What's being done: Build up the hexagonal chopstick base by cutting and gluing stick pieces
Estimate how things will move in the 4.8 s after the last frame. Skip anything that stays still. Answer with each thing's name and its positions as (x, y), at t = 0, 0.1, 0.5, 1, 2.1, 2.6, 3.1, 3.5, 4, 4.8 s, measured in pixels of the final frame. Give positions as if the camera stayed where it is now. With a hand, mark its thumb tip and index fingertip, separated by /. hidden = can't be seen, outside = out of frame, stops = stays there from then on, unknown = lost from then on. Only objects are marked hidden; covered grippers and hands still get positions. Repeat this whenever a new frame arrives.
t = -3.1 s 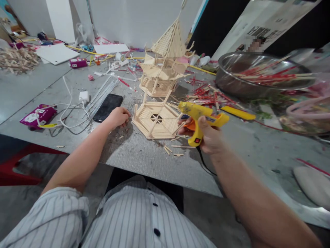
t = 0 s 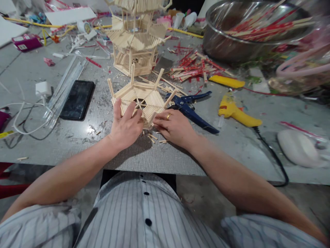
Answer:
wooden chopstick piece: (171, 131) (171, 131) (171, 131) (171, 131) (171, 131) (171, 131) (176, 127) (159, 164) (154, 158) (141, 131)
left hand: (141, 120)/(140, 124) (141, 120)/(140, 124) (140, 119)/(140, 124) (140, 119)/(139, 123) (96, 89)/(101, 91) (108, 99)/(99, 93) (95, 97)/(93, 90) (135, 155)/(140, 149) (152, 173)/(154, 166) (109, 125)/(110, 126)
right hand: (154, 125)/(151, 123) (154, 125)/(151, 123) (154, 125)/(150, 123) (154, 125)/(150, 123) (167, 117)/(162, 117) (185, 110)/(184, 111) (183, 130)/(186, 133) (166, 151)/(172, 149) (164, 168)/(167, 167) (163, 137)/(166, 139)

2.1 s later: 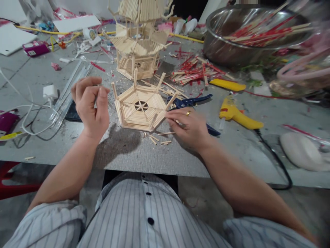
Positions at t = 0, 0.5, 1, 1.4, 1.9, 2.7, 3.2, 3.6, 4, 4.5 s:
wooden chopstick piece: (167, 134) (167, 134) (178, 129) (161, 165) (156, 159) (144, 132) (143, 131) (143, 130) stops
left hand: (102, 93)/(106, 94) (113, 102)/(105, 96) (101, 100)/(99, 93) (138, 155)/(143, 150) (154, 174)/(156, 167) (113, 126)/(113, 128) (140, 133)/(144, 128) (138, 129)/(139, 126) (135, 127)/(140, 123) (135, 126)/(140, 123)
right hand: (168, 120)/(163, 119) (186, 112)/(185, 114) (184, 132)/(187, 135) (167, 152)/(174, 151) (166, 170)/(169, 168) (164, 139)/(168, 141) (153, 133)/(156, 134) (153, 133)/(153, 133) (158, 131)/(157, 136) (159, 132)/(156, 135)

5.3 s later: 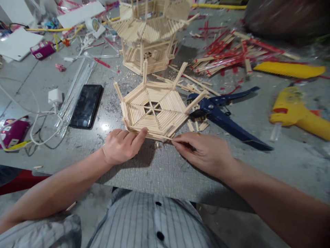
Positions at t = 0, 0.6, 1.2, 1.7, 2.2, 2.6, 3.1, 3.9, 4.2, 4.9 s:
wooden chopstick piece: (152, 135) (152, 134) (152, 134) (151, 134) (151, 136) (151, 135) (156, 135) (160, 135) stops
left hand: (140, 135)/(146, 129) (140, 133)/(145, 129) (140, 132)/(144, 128) (154, 148)/(158, 140) (152, 147)/(152, 144) (150, 145)/(153, 140) (145, 137)/(151, 130) (150, 132)/(148, 135) (154, 133)/(153, 134) (155, 132)/(153, 132)
right hand: (176, 141)/(172, 145) (173, 141)/(170, 144) (165, 140)/(165, 138) (165, 138)/(165, 138) (164, 139)/(164, 139) (164, 139)/(164, 139) (163, 138)/(163, 139) (163, 137)/(165, 137) (164, 136)/(165, 136) (164, 136)/(164, 133)

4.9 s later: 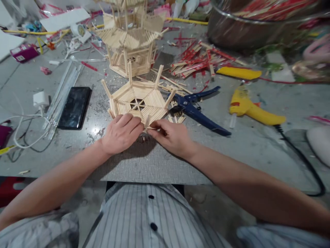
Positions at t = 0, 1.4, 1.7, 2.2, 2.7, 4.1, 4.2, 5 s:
blue ratchet cutter: (190, 107) (187, 104) (212, 80) (258, 53) (250, 58) (177, 106) (175, 107) (172, 112)
wooden chopstick piece: (145, 129) (161, 110) (163, 118) (164, 118) hidden (161, 107) (162, 107) (160, 110)
left hand: (140, 128)/(139, 128) (159, 112)/(158, 119) (170, 115)/(167, 120) (171, 120)/(167, 122) (160, 117)/(160, 121) (161, 110)/(155, 117) (162, 111)/(153, 119) (157, 114)/(150, 119)
right hand: (148, 131)/(150, 129) (194, 116)/(199, 116) (211, 93)/(217, 93) (242, 91)/(248, 98) (218, 102)/(228, 114) (181, 121)/(177, 100) (180, 123)/(174, 102) (178, 126)/(171, 108)

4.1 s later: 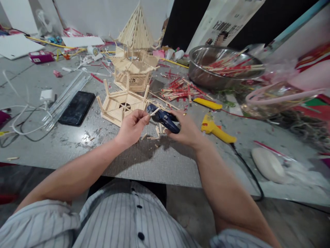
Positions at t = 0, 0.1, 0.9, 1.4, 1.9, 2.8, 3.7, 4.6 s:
left hand: (151, 116)/(146, 121) (152, 117)/(145, 123) (148, 120)/(142, 123) (150, 119)/(142, 124) (151, 118)/(144, 123) (148, 120)/(146, 127) stops
right hand: (166, 130)/(164, 113) (165, 132)/(162, 115) (164, 134)/(159, 119) (164, 135)/(160, 121) (163, 135)/(161, 126) (165, 135)/(160, 119) (167, 134)/(161, 123) (165, 134)/(157, 116)

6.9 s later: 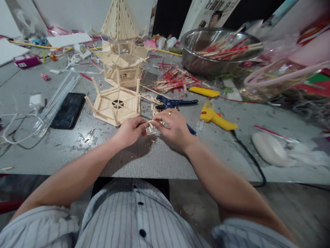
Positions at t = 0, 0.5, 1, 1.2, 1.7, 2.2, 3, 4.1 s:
wooden chopstick piece: (148, 123) (151, 126) (148, 127) (147, 121) (121, 129) (109, 123) stops
left hand: (149, 125)/(146, 133) (152, 128)/(151, 133) (146, 128)/(148, 128) (148, 124)/(146, 120) (117, 125)/(119, 131) (102, 118)/(102, 123) (107, 119)/(106, 123) (108, 118)/(106, 122)
right hand: (151, 123)/(153, 125) (154, 118)/(156, 121) (150, 128)/(151, 129) (155, 124)/(156, 125) (127, 136)/(130, 139) (121, 125)/(120, 123) (114, 127)/(116, 122) (116, 125)/(115, 122)

